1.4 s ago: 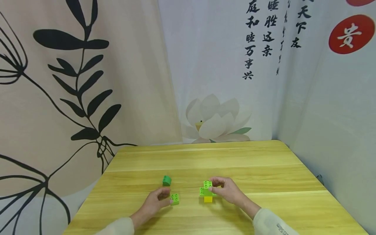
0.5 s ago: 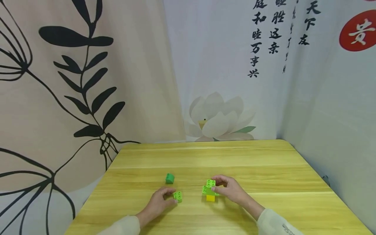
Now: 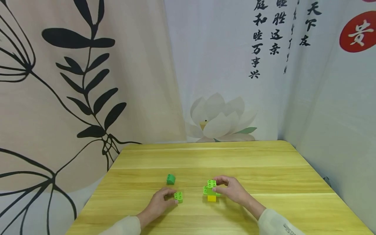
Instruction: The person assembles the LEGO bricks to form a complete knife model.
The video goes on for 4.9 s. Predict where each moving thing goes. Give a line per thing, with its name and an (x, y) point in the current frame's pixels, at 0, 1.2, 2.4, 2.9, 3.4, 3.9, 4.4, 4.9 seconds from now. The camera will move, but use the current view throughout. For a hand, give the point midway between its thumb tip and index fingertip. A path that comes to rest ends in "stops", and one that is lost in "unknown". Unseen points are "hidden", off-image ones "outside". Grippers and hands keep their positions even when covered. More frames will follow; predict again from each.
lime green square brick: (179, 196) (184, 186) (199, 177) (206, 177) (211, 179) stops
left hand: (175, 196) (179, 186) (194, 177) (202, 177) (207, 179) stops

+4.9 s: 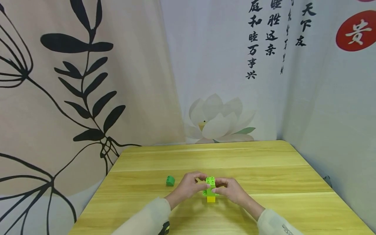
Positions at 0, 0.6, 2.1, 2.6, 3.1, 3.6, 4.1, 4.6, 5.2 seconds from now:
left hand: (206, 181) (206, 182) (197, 182) (174, 172) (163, 172) (163, 177) (165, 179) (166, 180) (170, 178)

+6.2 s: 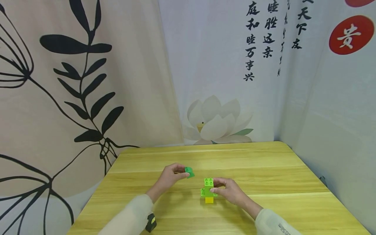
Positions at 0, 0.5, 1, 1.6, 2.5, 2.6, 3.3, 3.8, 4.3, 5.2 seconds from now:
dark green curved brick: (190, 172) (201, 174) (207, 177) stops
left hand: (185, 171) (197, 173) (203, 176) (204, 178) stops

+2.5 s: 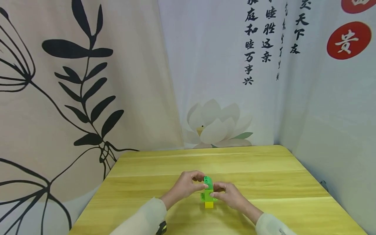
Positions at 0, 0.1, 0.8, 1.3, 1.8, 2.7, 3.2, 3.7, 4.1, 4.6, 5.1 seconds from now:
left hand: (204, 182) (205, 183) (205, 184) (205, 183) (204, 182) (205, 183) (205, 182) (206, 185) (205, 185) (205, 185) (201, 191)

